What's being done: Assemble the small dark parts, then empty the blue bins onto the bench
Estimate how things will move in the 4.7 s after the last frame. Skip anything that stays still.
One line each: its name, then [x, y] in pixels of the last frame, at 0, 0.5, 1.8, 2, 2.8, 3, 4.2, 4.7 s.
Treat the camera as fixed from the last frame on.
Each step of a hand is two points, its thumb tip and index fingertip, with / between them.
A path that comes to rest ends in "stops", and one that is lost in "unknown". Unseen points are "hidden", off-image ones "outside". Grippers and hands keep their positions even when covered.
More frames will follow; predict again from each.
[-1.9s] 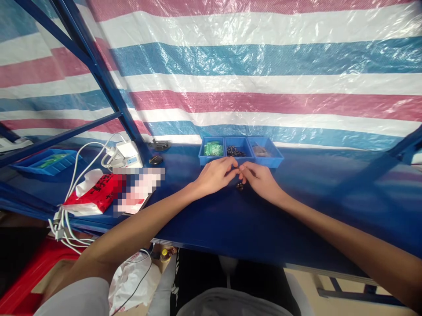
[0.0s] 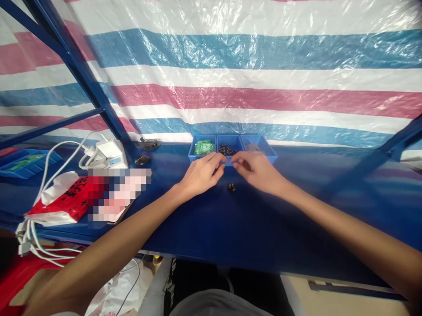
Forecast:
small dark part: hidden [231, 185] [232, 171] [232, 170] [233, 170] [233, 171] [234, 170] [233, 166]
left hand: [222, 166]/[225, 164] [221, 164]/[224, 163] [231, 174]/[228, 173] [231, 172]/[228, 173] [232, 172]/[234, 171] [230, 171]/[236, 170] [232, 172]/[230, 174] [229, 172]/[234, 165]
right hand: [236, 164]/[232, 165] [232, 191]/[233, 188] [234, 172]/[231, 171] [233, 172]/[231, 171] [231, 171]/[230, 173] [230, 172]/[233, 175] [236, 171]/[230, 172] [235, 168]/[235, 175]

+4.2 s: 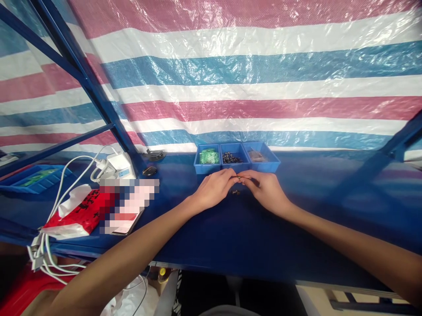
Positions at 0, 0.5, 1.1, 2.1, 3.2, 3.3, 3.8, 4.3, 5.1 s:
small dark part: [239, 177] [238, 173] [239, 166] hidden hidden hidden hidden hidden hidden
small dark part: hidden hidden hidden [233, 190] [236, 179] stops
left hand: [238, 179]/[235, 182] [234, 179]/[239, 173] [231, 176]/[231, 172] [234, 196]/[231, 192] [241, 180]/[235, 182] [237, 176]/[235, 182] [235, 180]/[233, 181] [239, 179]/[236, 178] [238, 180]/[237, 181]
right hand: [242, 178]/[235, 179] [240, 175]/[240, 182] [241, 167]/[243, 173] [237, 189]/[235, 192] [237, 183]/[238, 190] [237, 182]/[239, 189] [241, 176]/[240, 180] [238, 180]/[239, 188] [242, 178]/[237, 179]

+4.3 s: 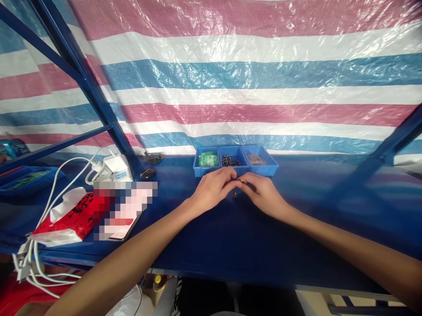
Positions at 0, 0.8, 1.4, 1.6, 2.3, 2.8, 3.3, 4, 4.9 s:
small dark part: [238, 180] [238, 180] [238, 160] hidden hidden hidden hidden hidden hidden
small dark part: [235, 195] [235, 195] [235, 195] [236, 195] [236, 192] [238, 188] [238, 187] [239, 185] [239, 184]
left hand: [240, 182]/[236, 181] [239, 182]/[238, 184] [228, 178]/[229, 177] [228, 181]/[230, 181] [231, 188]/[232, 187] [236, 190]/[235, 188] [236, 188]/[235, 187] [240, 184]/[235, 189] [240, 178]/[235, 191]
right hand: [238, 183]/[239, 191] [243, 181]/[237, 182] [241, 164]/[238, 162] [238, 194]/[238, 191] [240, 192]/[239, 196] [242, 187]/[238, 190] [239, 187]/[241, 190] [239, 186]/[241, 191] [240, 183]/[245, 188]

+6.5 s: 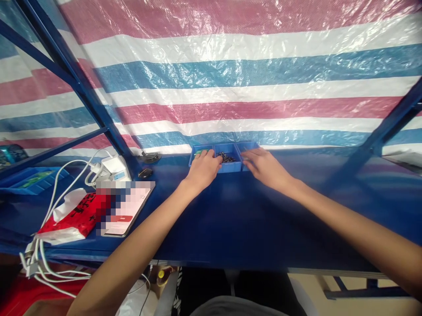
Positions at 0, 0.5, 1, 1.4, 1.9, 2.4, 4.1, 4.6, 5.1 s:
blue bin of green parts: [201, 154] [201, 154] [201, 154] [201, 154] [201, 154] [201, 154] [201, 166] [206, 171] [212, 182]
smartphone: [129, 209] [129, 209] [129, 209] [127, 210] [116, 215] [123, 208] [115, 214] stops
left hand: [219, 164]/[219, 162] [215, 164]/[221, 162] [212, 166]/[215, 157] [135, 219]/[106, 209] [122, 220]/[95, 219] [138, 205]/[116, 202] [189, 151]/[190, 149] [202, 152]/[197, 157] [200, 159]/[196, 169]
right hand: [244, 161]/[238, 157] [250, 165]/[239, 159] [249, 167]/[238, 158] [250, 165]/[240, 157] [250, 165]/[241, 157] [251, 164]/[242, 159] [237, 182]/[226, 168] [232, 193]/[219, 176] [230, 188]/[220, 172]

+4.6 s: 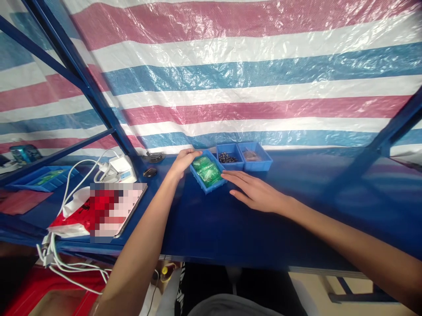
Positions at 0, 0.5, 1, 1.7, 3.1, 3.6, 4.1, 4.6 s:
blue bin of green parts: [208, 171] [213, 181] [213, 182] [213, 182] [215, 183] [216, 183] [211, 179] [216, 178]
left hand: [204, 152]/[199, 157] [202, 159]/[198, 169] [128, 227]/[101, 222] [157, 188]/[147, 181] [207, 158]/[206, 166] [207, 162]/[206, 167] [202, 156]/[202, 161] [205, 151]/[203, 158]
right hand: [233, 192]/[220, 176] [231, 188]/[222, 172] [231, 188]/[222, 174] [232, 186]/[224, 175] [234, 184]/[225, 176] unknown

